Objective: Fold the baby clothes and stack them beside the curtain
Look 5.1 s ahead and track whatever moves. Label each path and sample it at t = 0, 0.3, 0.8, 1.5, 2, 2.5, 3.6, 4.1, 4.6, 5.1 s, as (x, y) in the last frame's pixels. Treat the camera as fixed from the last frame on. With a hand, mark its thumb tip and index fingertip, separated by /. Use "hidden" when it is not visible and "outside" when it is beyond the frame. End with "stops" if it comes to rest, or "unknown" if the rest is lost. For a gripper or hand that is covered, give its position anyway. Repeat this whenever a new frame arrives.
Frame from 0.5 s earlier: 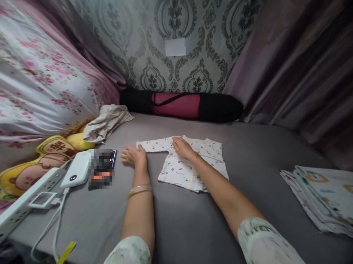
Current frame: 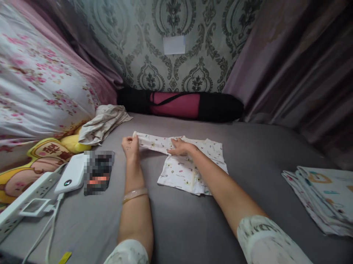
left hand: (137, 135)/(134, 138) (148, 124)/(144, 129) (171, 122)/(168, 128) (174, 154)/(174, 143) (175, 152)/(171, 153) (173, 159)/(171, 160) (186, 147)/(182, 140) (184, 146)/(179, 139) (179, 145)/(177, 139) (165, 146)/(167, 141)
right hand: (167, 152)/(171, 139) (167, 156)/(171, 138) (181, 138)/(181, 139) (198, 147)/(195, 143) (204, 146)/(202, 143) (205, 148)/(205, 144) (188, 151)/(188, 143) (194, 149)/(198, 141) (194, 149)/(198, 142) (187, 149)/(190, 142)

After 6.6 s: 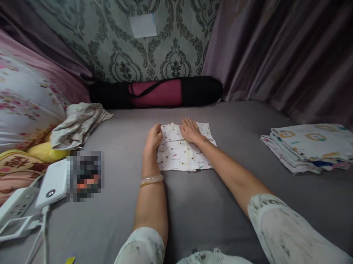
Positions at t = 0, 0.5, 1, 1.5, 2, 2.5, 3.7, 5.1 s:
white patterned baby shirt: (185, 148) (188, 147) (189, 148) (187, 148) (191, 150) (190, 148) (188, 133) (187, 132)
left hand: (160, 130)/(162, 125) (170, 131)/(171, 126) (173, 133)/(169, 130) (162, 156)/(154, 148) (156, 167)/(164, 154) (158, 163)/(167, 158) (165, 127)/(163, 129) (180, 128)/(179, 128)
right hand: (178, 126)/(180, 120) (189, 125)/(191, 120) (200, 123)/(201, 120) (216, 151)/(215, 145) (226, 160)/(214, 158) (222, 163)/(212, 162) (209, 124)/(208, 127) (197, 127)/(195, 125)

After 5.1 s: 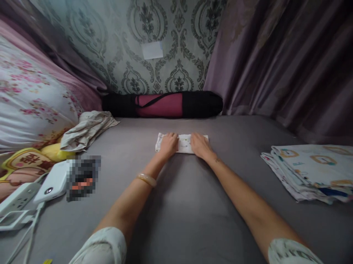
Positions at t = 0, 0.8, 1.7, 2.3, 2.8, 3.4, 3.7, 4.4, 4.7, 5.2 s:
left hand: (177, 139)/(176, 139) (181, 141)/(180, 136) (176, 141)/(172, 136) (171, 141)/(166, 135) (165, 139)/(162, 135) (157, 143)/(160, 138) (157, 142)/(160, 139) (155, 142)/(158, 139) (152, 142)/(156, 138) (151, 142)/(155, 137)
right hand: (193, 139)/(192, 137) (185, 143)/(183, 136) unknown

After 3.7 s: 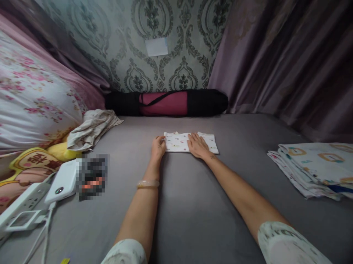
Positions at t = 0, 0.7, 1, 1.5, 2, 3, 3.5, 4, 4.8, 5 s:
left hand: (163, 141)/(166, 137) (161, 140)/(164, 137) (159, 140)/(162, 136) (158, 140)/(162, 136) (158, 139)/(161, 135) (180, 143)/(179, 139) (178, 143)/(177, 139) (177, 140)/(176, 139) (169, 136)/(172, 133) (169, 136)/(171, 134)
right hand: (189, 140)/(189, 134) (180, 140)/(182, 134) (174, 140)/(175, 133) (167, 139)/(169, 132) (162, 139)/(163, 134) (189, 141)/(191, 134) (198, 138)/(200, 132) (200, 139)/(200, 135) (209, 135)/(208, 133) (209, 135)/(208, 134)

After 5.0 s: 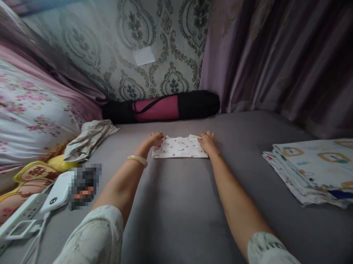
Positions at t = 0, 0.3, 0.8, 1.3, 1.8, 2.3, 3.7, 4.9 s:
white patterned baby shirt: (180, 147) (180, 144) (185, 141) (186, 159) (183, 158) stops
left hand: (160, 142)/(163, 140) (158, 137)/(160, 137) (156, 138)/(161, 137) (154, 162)/(165, 160) (177, 161)/(177, 152) (179, 167)/(177, 154) (149, 156)/(152, 148) (173, 158)/(172, 151)
right hand: (199, 138)/(199, 137) (200, 134)/(200, 133) (210, 137)/(208, 136) (212, 154)/(209, 152) (181, 153)/(179, 145) (181, 159)/(178, 150) (161, 157)/(165, 148) (179, 158)/(177, 150)

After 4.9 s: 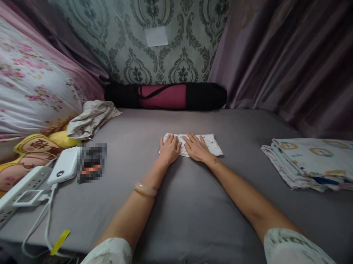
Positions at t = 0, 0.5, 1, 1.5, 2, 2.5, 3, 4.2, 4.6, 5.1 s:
left hand: (180, 144)/(179, 138) (182, 145)/(180, 139) (180, 145)/(179, 139) (179, 145)/(177, 139) (179, 144)/(176, 137) (188, 140)/(188, 133) (189, 142)/(188, 135) (182, 140)/(177, 134) (178, 138)/(171, 133) (174, 138)/(167, 134)
right hand: (185, 145)/(183, 137) (193, 142)/(192, 135) (198, 141)/(199, 133) (202, 139)/(204, 132) (205, 140)/(208, 133) (193, 142)/(191, 133) (191, 143)/(189, 135) (198, 141)/(200, 134) (202, 140)/(205, 134) (206, 139)/(209, 133)

